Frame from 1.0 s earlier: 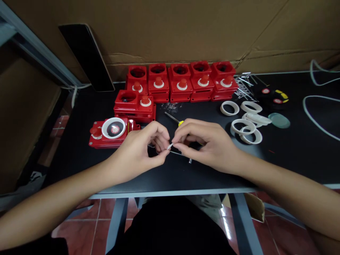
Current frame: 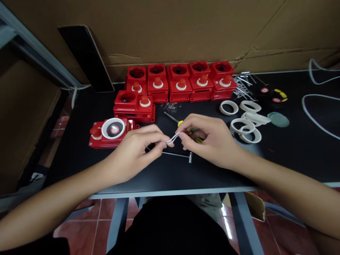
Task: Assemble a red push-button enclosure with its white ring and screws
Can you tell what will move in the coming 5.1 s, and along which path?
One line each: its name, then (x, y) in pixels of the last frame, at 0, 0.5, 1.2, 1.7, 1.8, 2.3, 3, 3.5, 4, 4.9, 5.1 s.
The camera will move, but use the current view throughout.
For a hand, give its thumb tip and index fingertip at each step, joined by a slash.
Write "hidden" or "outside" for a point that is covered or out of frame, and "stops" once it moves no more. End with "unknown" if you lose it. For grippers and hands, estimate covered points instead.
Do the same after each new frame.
white string: (172, 140) (170, 142) (168, 142) (168, 143) (168, 141) (168, 140) (168, 157) (171, 151) (171, 150) (171, 147) (171, 148)
left hand: (165, 143)/(172, 149) (163, 138)/(167, 147) (165, 144)/(167, 152) (167, 146)/(172, 149) (168, 145)/(172, 147) (168, 146)/(176, 147) (170, 160)/(168, 162) (172, 156)/(170, 155) (171, 151)/(175, 150) (168, 146)/(172, 151) (167, 150)/(171, 147)
right hand: (178, 137)/(178, 139) (174, 146)/(169, 135) (177, 138)/(168, 141) (172, 140)/(170, 141) (172, 139)/(169, 140) (176, 140)/(171, 139) (170, 156)/(171, 156) (175, 150)/(178, 153) (176, 149)/(178, 151) stops

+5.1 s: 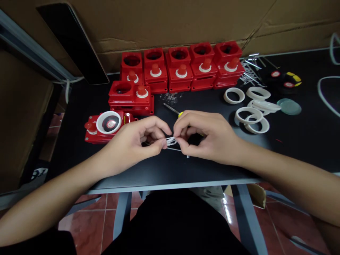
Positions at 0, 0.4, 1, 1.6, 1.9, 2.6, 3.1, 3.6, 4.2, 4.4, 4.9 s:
white string: (171, 141) (169, 140) (171, 146) (171, 144) (173, 142) (167, 132) (167, 134) (170, 140) (170, 141) (169, 140) (167, 135)
left hand: (166, 143)/(170, 140) (161, 142)/(169, 144) (162, 144)/(163, 151) (158, 142)/(156, 155) (161, 144)/(162, 154) (166, 136)/(177, 141) (164, 136)/(166, 145) (170, 144)/(172, 148) (170, 140)/(169, 148) (170, 139)/(168, 147) (173, 140)/(170, 143)
right hand: (178, 141)/(177, 141) (178, 142)/(176, 142) (179, 142)/(178, 146) (183, 138)/(179, 145) (185, 136)/(182, 143) (176, 141)/(174, 144) (175, 143)/(172, 145) (177, 140)/(178, 147) (175, 141)/(176, 143) (172, 140)/(175, 139) (173, 137)/(172, 138)

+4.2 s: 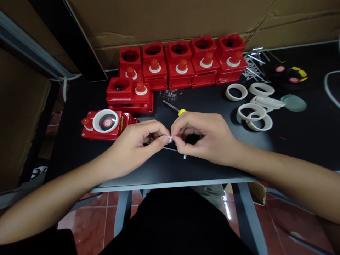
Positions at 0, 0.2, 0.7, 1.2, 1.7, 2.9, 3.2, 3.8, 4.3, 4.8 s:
white string: (170, 140) (168, 138) (166, 134) (167, 133) (165, 133) (169, 137) stops
left hand: (170, 138)/(169, 146) (170, 137)/(168, 146) (173, 139)/(170, 142) (170, 137)/(168, 142) (169, 136)/(166, 139) (166, 138)/(168, 140) (166, 138)/(171, 137) (165, 139)/(168, 142) (166, 136)/(166, 141) (170, 133)/(169, 140)
right hand: (175, 139)/(176, 141) (172, 139)/(175, 137) (173, 135)/(172, 136) (171, 137)/(170, 139) (166, 141)/(170, 140) (161, 145)/(169, 143) (160, 144)/(171, 144) (162, 144)/(170, 144) (169, 141)/(171, 137) (171, 136)/(171, 138)

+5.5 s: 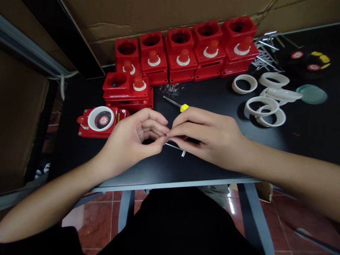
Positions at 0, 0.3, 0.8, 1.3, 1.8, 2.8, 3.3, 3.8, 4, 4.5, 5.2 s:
red enclosure with white ring and glass: (101, 123) (101, 123) (101, 123) (101, 123) (101, 123) (101, 123) (101, 123) (101, 123) (101, 123) (79, 125) (108, 129)
white string: (168, 135) (167, 135) (170, 135) (171, 132) (170, 132) (169, 131) (169, 128) (166, 123) (154, 126) (155, 126) (147, 130)
small metal T-shaped hammer: (173, 147) (173, 147) (173, 147) (173, 147) (173, 147) (173, 147) (173, 147) (173, 147) (173, 147) (174, 133) (174, 133)
left hand: (168, 143)/(166, 127) (170, 143)/(168, 128) (168, 138)/(171, 135) (164, 133)/(165, 140) (160, 134)/(161, 141) (160, 134)/(162, 141) (162, 134)/(166, 134) (152, 123)/(157, 123) (143, 122)/(149, 119) (137, 140)/(130, 141) (119, 145)/(119, 122)
right hand: (173, 137)/(170, 139) (174, 136)/(174, 138) (176, 133)/(176, 137) (179, 130)/(179, 135) (182, 129)/(184, 134) (178, 127)/(176, 129) (180, 122)/(178, 124) (179, 126)/(177, 121) (172, 146)/(179, 139) (183, 141)/(190, 144) (181, 140)/(188, 144)

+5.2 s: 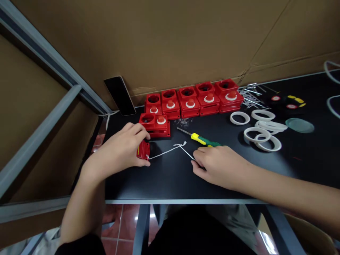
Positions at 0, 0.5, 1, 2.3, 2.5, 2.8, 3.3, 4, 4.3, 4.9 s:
red enclosure with white ring and glass: (140, 149) (132, 150) (128, 140) (109, 126) stops
white string: (167, 151) (156, 168) (136, 168) (110, 150) (107, 151) (105, 147) (108, 142) stops
small metal T-shaped hammer: (189, 154) (178, 168) (149, 172) (114, 161) (110, 160) (108, 159) (106, 157) (102, 155) stops
left hand: (145, 162)/(146, 145) (114, 152)/(135, 142) (128, 148)/(123, 134) (114, 157)/(102, 150) (107, 165)/(105, 161) (102, 157)/(102, 157) (110, 149)/(104, 146) (146, 123)/(146, 118) (152, 131)/(146, 113) (154, 135)/(147, 115)
right hand: (195, 161)/(201, 165) (188, 170)/(192, 173) (161, 174)/(159, 172) unknown

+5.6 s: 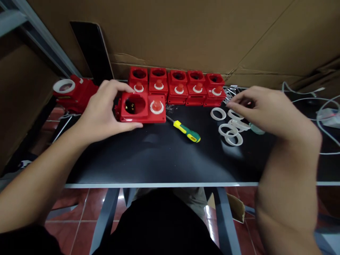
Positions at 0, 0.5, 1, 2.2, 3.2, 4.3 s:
red enclosure cover with button: (142, 108) (162, 144) (165, 145) (165, 142) stops
white plastic ring: (218, 113) (216, 114) (193, 103) (162, 137) stops
left hand: (145, 125)/(133, 95) (156, 162)/(158, 134) (159, 157)/(164, 136) (158, 148)/(158, 133) (156, 145)/(156, 134) (155, 146)/(155, 134)
right hand: (228, 104)/(230, 107) (211, 118)/(213, 113) (193, 115)/(191, 97) (162, 149)/(156, 127) (163, 148)/(158, 128) (162, 149)/(159, 128)

